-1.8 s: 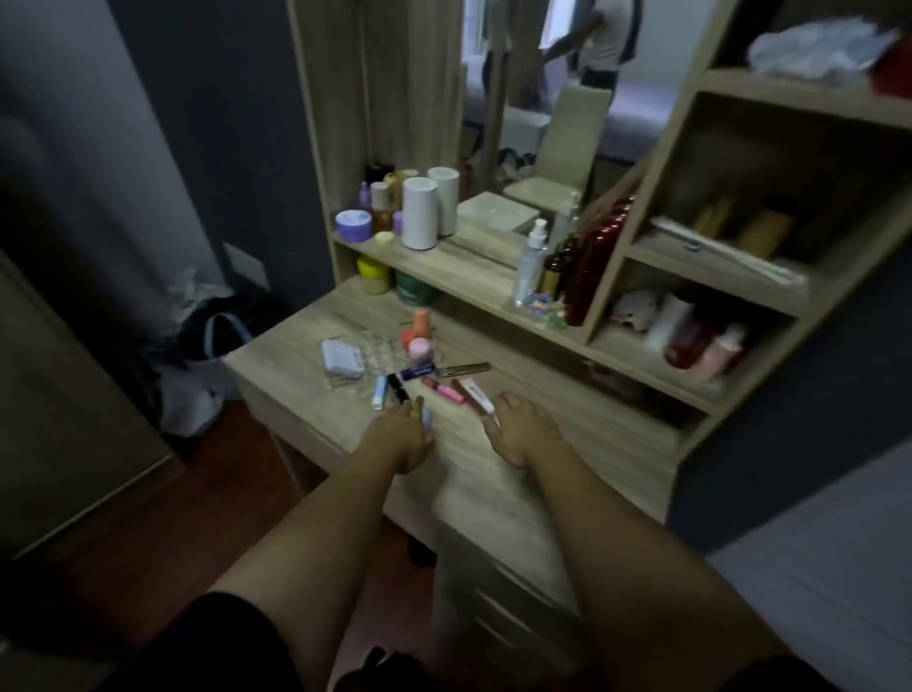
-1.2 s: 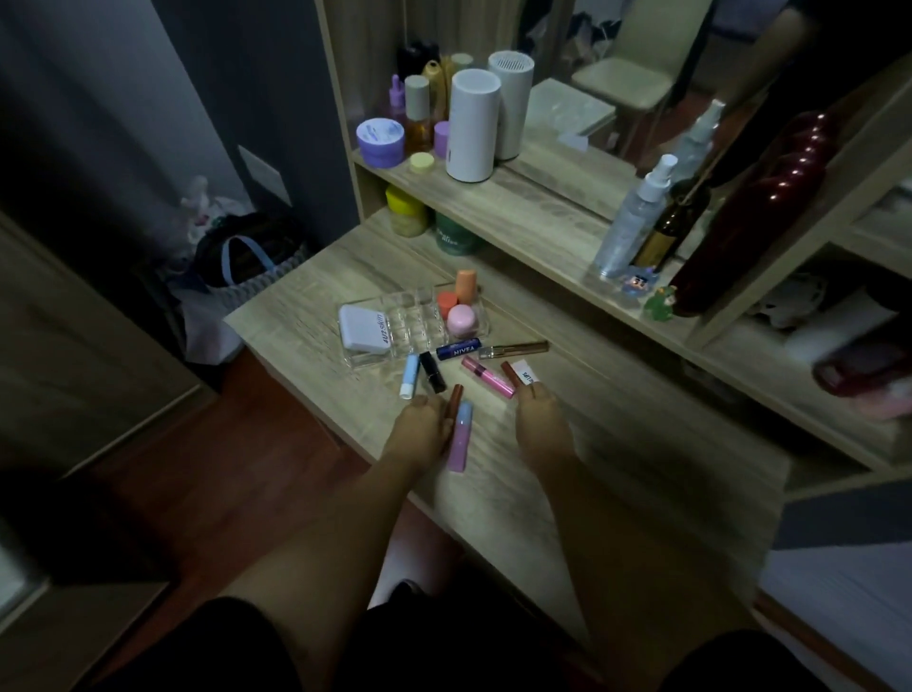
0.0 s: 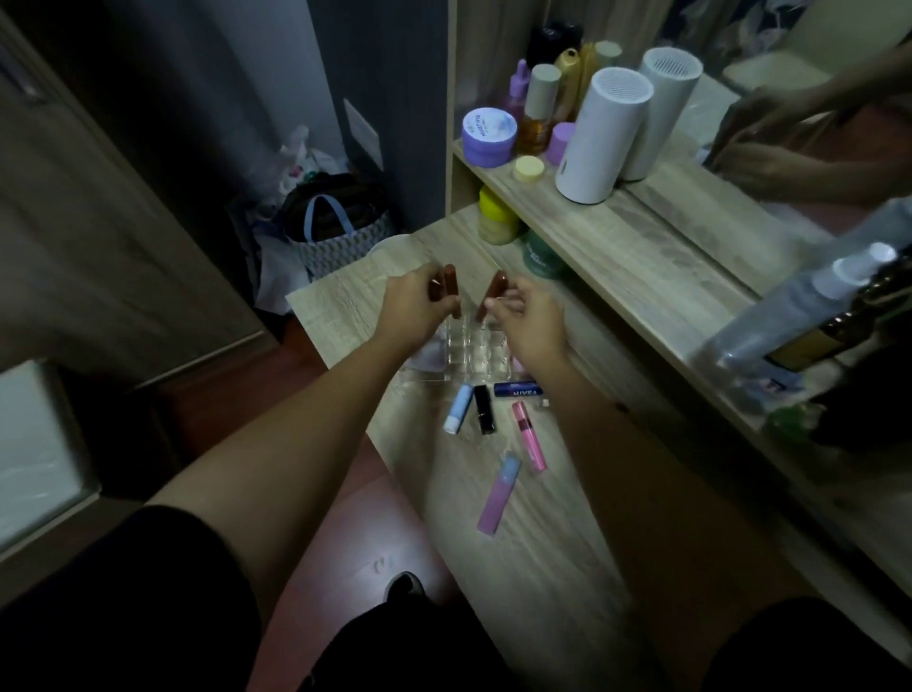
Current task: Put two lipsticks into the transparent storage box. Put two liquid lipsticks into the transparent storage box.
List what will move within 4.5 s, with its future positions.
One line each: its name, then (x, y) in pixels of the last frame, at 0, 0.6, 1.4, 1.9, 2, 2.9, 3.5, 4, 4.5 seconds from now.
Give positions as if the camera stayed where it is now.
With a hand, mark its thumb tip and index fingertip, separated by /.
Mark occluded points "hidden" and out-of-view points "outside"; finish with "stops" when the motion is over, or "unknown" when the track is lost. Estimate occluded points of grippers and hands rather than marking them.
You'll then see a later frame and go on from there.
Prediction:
slim brown lipstick: (452, 287) (460, 309) stops
slim brown lipstick: (493, 293) (482, 309) stops
purple liquid lipstick with blue cap: (500, 492) (500, 492) (500, 492) (500, 492) (500, 492) (502, 454) (453, 330) stops
gold liquid lipstick with silver cap: (576, 416) (576, 416) (576, 416) (576, 416) (576, 416) (575, 390) (536, 310) (507, 305) (502, 310)
left hand: (456, 300)/(446, 288) (456, 325)/(448, 315) (448, 335)/(435, 300) (492, 442)/(479, 414) (499, 457)/(487, 433) (498, 441)/(501, 420) (457, 334)/(459, 322) (462, 339)/(458, 323) (466, 335)/(445, 314)
right hand: (490, 302)/(492, 287) (479, 326)/(483, 310) (511, 333)/(518, 307) (570, 440)/(572, 417) (578, 454)/(580, 432) (565, 397)/(564, 377) (531, 323)/(535, 297) (503, 318)/(506, 295) (510, 324)/(516, 294)

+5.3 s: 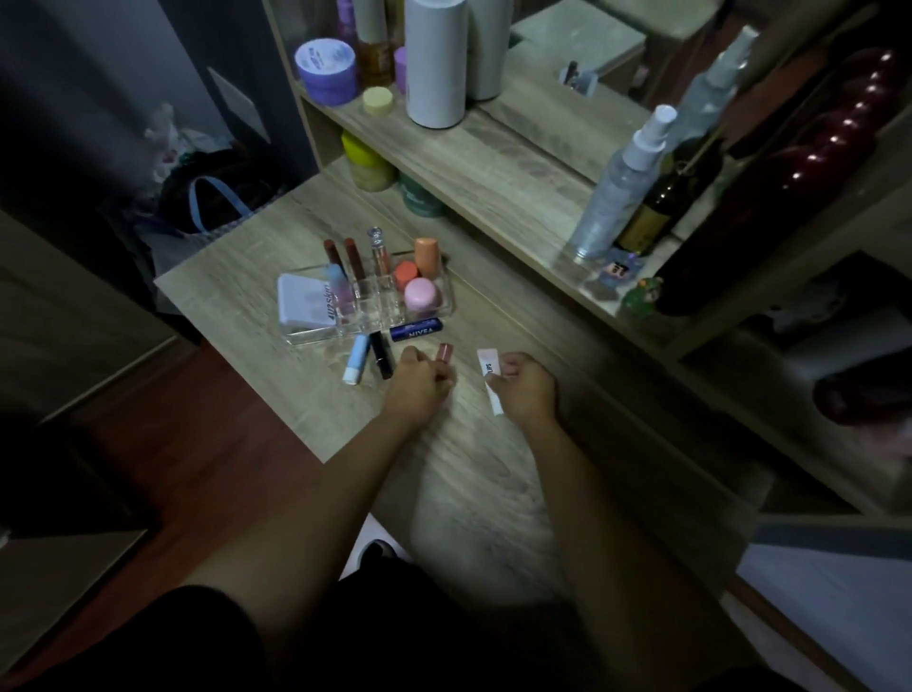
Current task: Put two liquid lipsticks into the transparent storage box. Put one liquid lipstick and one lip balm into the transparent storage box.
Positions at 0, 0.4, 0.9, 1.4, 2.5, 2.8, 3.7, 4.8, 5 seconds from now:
pink liquid lipstick: (443, 360) (439, 377) (340, 282) (360, 279) stops
white lip balm tube: (492, 378) (474, 375) (380, 264) (378, 269) (383, 277) stops
light blue lip tube: (355, 360) (355, 360) (355, 360) (355, 360) (355, 360) (350, 347) (324, 342) (311, 293) (310, 290)
dark blue Nivea lip balm: (416, 328) (416, 328) (416, 328) (416, 328) (416, 328) (403, 332) (383, 315) (364, 300) (367, 304)
left hand: (446, 379)/(450, 369) (440, 390)/(429, 377) (351, 286)/(344, 282) (355, 284)/(350, 279) (345, 288)/(334, 275) (345, 366)/(342, 357) (346, 357)/(336, 347) (345, 316)/(336, 307) (347, 314)/(337, 307)
right hand: (485, 381)/(498, 366) (470, 385)/(481, 367) (389, 274)/(386, 256) (393, 273)/(390, 261) (406, 293)/(404, 272) (412, 341)/(405, 320) (402, 322)/(404, 313) (370, 322)/(371, 301) (374, 322)/(375, 301)

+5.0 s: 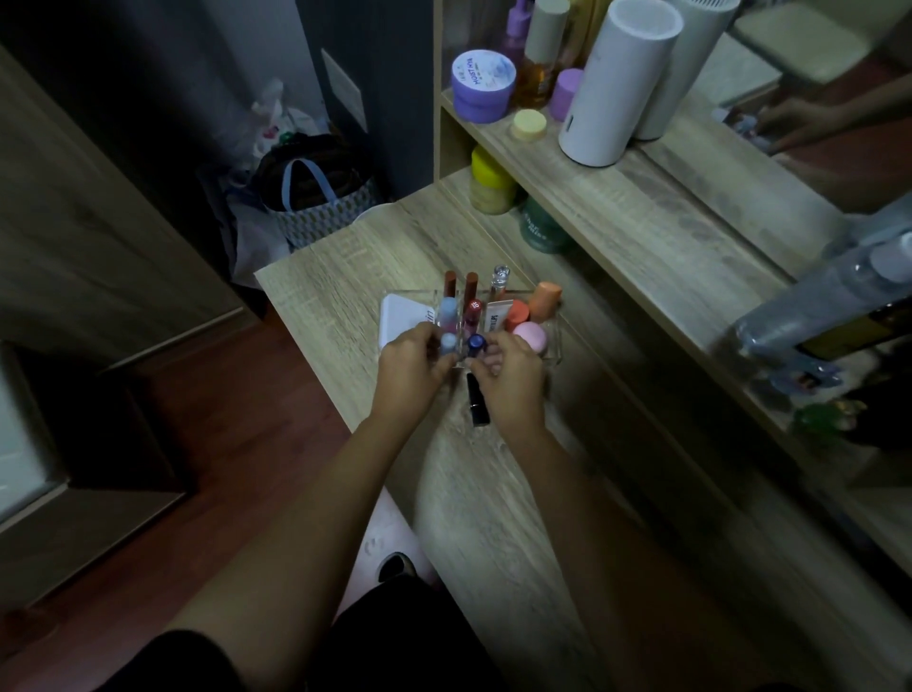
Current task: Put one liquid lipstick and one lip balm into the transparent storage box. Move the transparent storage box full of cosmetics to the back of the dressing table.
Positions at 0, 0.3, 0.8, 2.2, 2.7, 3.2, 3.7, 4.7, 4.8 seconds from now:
black lipstick: (477, 399) (477, 399) (505, 373) (493, 345) (730, 588) stops
transparent storage box: (470, 330) (470, 330) (470, 330) (470, 330) (469, 331) (477, 338) (500, 362) (684, 523) (692, 527)
left hand: (452, 352)/(441, 341) (441, 378)/(430, 354) (463, 427)/(467, 392) (446, 406)/(440, 375) (434, 370)/(399, 318) (443, 373)/(413, 306) (454, 388)/(438, 312) (619, 515)/(654, 440) (627, 513)/(662, 437)
right hand: (475, 362)/(480, 340) (485, 385)/(494, 367) (503, 374)/(508, 343) (496, 358)/(517, 318) (505, 383)/(567, 312) (526, 387)/(574, 326) (530, 416)/(587, 363) (694, 603)/(739, 597) (703, 606)/(749, 600)

